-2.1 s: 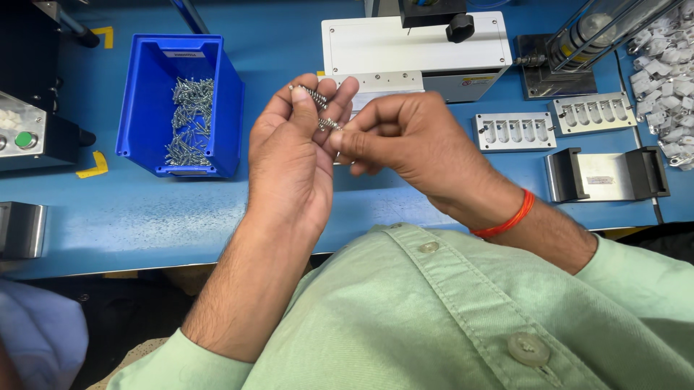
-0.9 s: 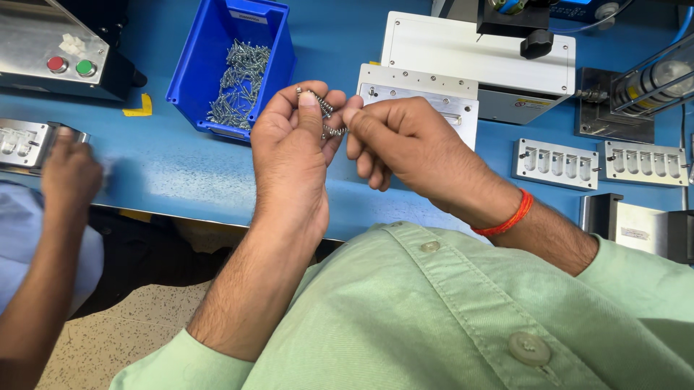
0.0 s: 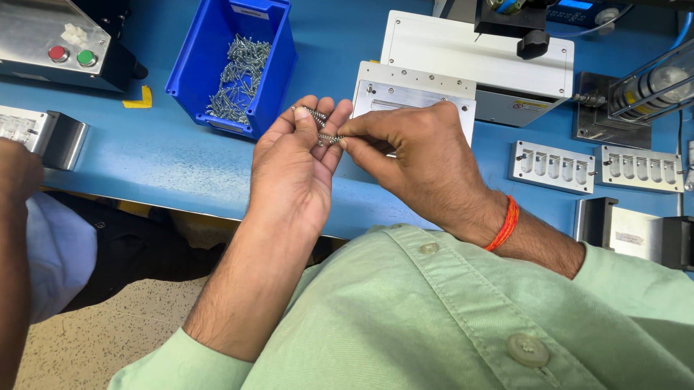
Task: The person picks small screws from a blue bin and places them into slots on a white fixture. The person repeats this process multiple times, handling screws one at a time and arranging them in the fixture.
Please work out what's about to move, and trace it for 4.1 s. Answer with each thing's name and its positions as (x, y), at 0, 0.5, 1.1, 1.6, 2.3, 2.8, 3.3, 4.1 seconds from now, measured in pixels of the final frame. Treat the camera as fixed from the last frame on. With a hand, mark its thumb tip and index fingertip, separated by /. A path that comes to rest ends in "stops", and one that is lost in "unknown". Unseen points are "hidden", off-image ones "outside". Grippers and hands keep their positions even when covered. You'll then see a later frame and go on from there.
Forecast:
bunch of small screws with springs: (323, 127) (330, 120) (350, 122) (348, 129) (274, 195) (281, 204) (319, 187) (313, 213)
left hand: (303, 108)/(316, 101) (309, 105)/(320, 96) (330, 103)/(351, 102) (330, 102)/(352, 111) (265, 178)/(277, 175) (272, 188)/(279, 191) (319, 157)/(320, 177) (320, 200)/(327, 204)
right hand: (346, 144)/(342, 132) (361, 121)/(351, 118) (365, 121)/(356, 124) (356, 124)/(363, 117) (352, 196)/(368, 199) (318, 138)/(315, 131) (439, 217)/(446, 224) (451, 218)/(451, 231)

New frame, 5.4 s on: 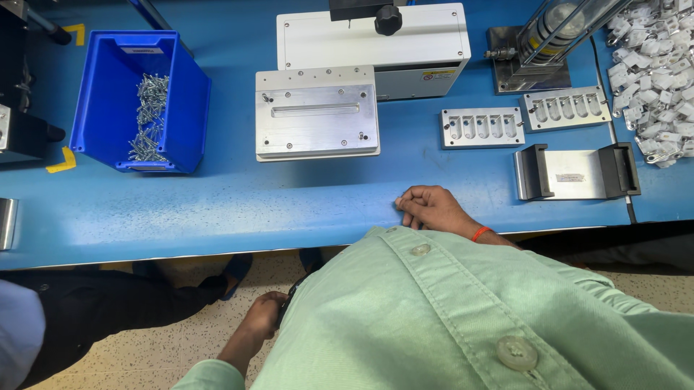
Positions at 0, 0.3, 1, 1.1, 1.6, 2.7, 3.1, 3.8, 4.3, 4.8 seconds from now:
five-slot metal fixture with white plastic parts: hidden hidden (622, 166) (622, 166) (575, 167) (277, 123) (292, 123) (311, 115) stops
left hand: (274, 300)/(288, 303) (284, 296)/(295, 307) (278, 286)/(290, 293) (277, 284)/(288, 289) (278, 283)/(288, 287) (256, 317)/(272, 315) (258, 332)/(260, 331) (268, 347)/(265, 330) (233, 343)/(247, 347) (172, 237)/(172, 241)
right hand: (399, 204)/(398, 211) (400, 203)/(400, 211) (395, 207)/(394, 211) (406, 211)/(404, 209) (576, 198)/(572, 136) (327, 147)/(318, 82) (331, 159)/(319, 85) unknown

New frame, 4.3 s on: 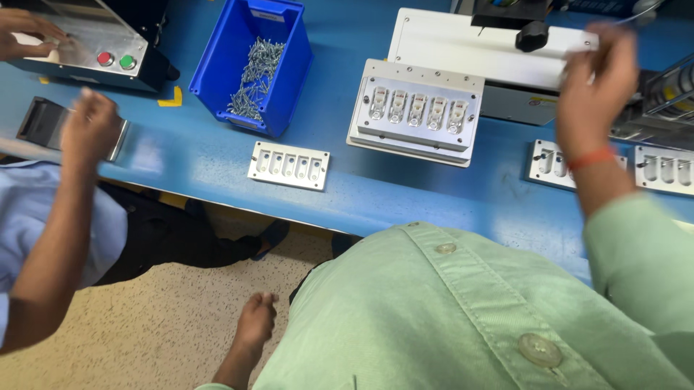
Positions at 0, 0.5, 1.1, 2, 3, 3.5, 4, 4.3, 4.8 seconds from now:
bunch of small screws with springs: hidden hidden hidden (332, 208) (369, 186) (382, 171) (401, 176) (420, 169) (450, 177)
empty five-slot metal fixture: (290, 166) (290, 166) (333, 165) (513, 152) (531, 151) stops
left hand: (267, 296)/(277, 304) (245, 185)/(242, 188) (296, 173)/(292, 166) (337, 185)/(345, 194) (377, 171)/(389, 167) (387, 177)/(406, 146) (399, 181)/(425, 148) (424, 171)/(443, 145) (452, 180)/(484, 149)
right hand: (577, 57)/(573, 46) (432, 223)/(432, 200) (411, 215)/(433, 169) (516, 180)/(521, 129) (437, 212)/(443, 191) (395, 173)/(398, 159) (409, 180)/(413, 170) (442, 170)/(444, 163) (475, 174)/(463, 181)

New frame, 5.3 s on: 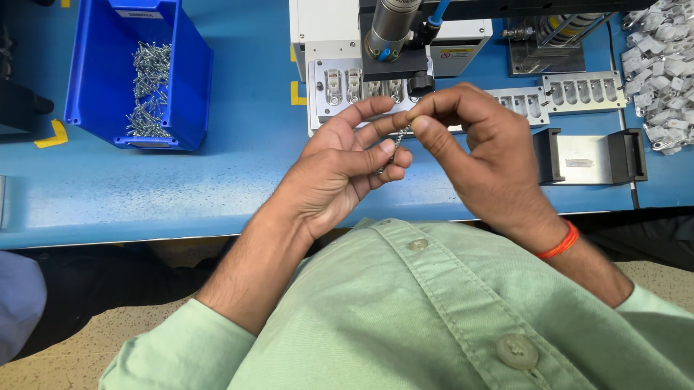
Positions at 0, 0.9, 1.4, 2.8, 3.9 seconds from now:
bunch of small screws with springs: (395, 146) (373, 135) (362, 134) (338, 143) (383, 98)
left hand: (392, 146)/(393, 103) (392, 134)/(393, 111) (374, 132)/(372, 115) (349, 152)/(352, 106) (388, 106)/(396, 60)
right hand: (419, 128)/(416, 121) (480, 69)/(476, 69) (446, 70)/(450, 67) (460, 60)/(465, 39) (409, 96)/(406, 88)

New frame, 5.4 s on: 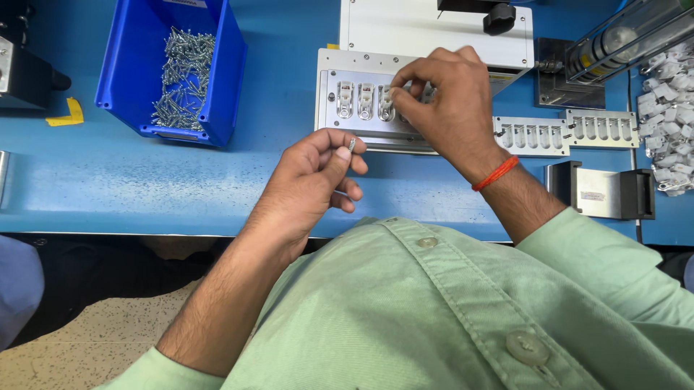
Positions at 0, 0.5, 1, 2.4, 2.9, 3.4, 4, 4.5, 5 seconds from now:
bunch of small screws with springs: (351, 145) (363, 132) (356, 140) hidden hidden hidden hidden hidden hidden
five-slot metal fixture with white plastic parts: (385, 105) (385, 105) (385, 105) (385, 105) (385, 105) (381, 91) (147, 67) (165, 76) (166, 50)
left hand: (347, 150)/(363, 153) (369, 139)/(376, 141) (350, 143)/(359, 137) (320, 114)/(319, 107) (293, 140)/(294, 132) (329, 144)/(329, 136) (138, 73)/(150, 70) (156, 82)/(164, 79) (149, 55)/(160, 59)
right hand: (395, 93)/(399, 89) (379, 132)/(376, 116) (376, 130)/(378, 120) (358, 82)/(361, 75) (349, 97)/(351, 85) (378, 140)/(366, 54) (284, 178)/(252, 97) (443, 187)/(434, 160) (429, 210)/(438, 220)

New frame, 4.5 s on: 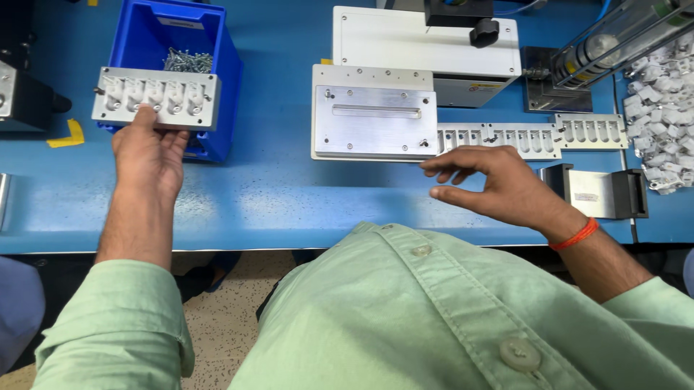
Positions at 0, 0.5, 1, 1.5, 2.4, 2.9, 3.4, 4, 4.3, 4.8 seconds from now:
five-slot metal fixture with white plastic parts: (156, 99) (156, 74) (150, 54) (150, 54) hidden hidden hidden hidden hidden hidden
small bunch of silver screws: hidden hidden hidden hidden hidden hidden (181, 105) (158, 108) hidden hidden
left hand: (147, 105)/(155, 101) (140, 79)/(151, 82) (169, 149)/(179, 158) (272, 206)/(270, 213) (192, 125)/(182, 105) (196, 140)/(187, 106) (175, 104)/(175, 95) (154, 88)/(159, 87) (195, 112)/(186, 107) (193, 106)/(188, 105)
right hand: (433, 197)/(423, 171) (423, 218)/(432, 228) (424, 203)/(428, 220) stops

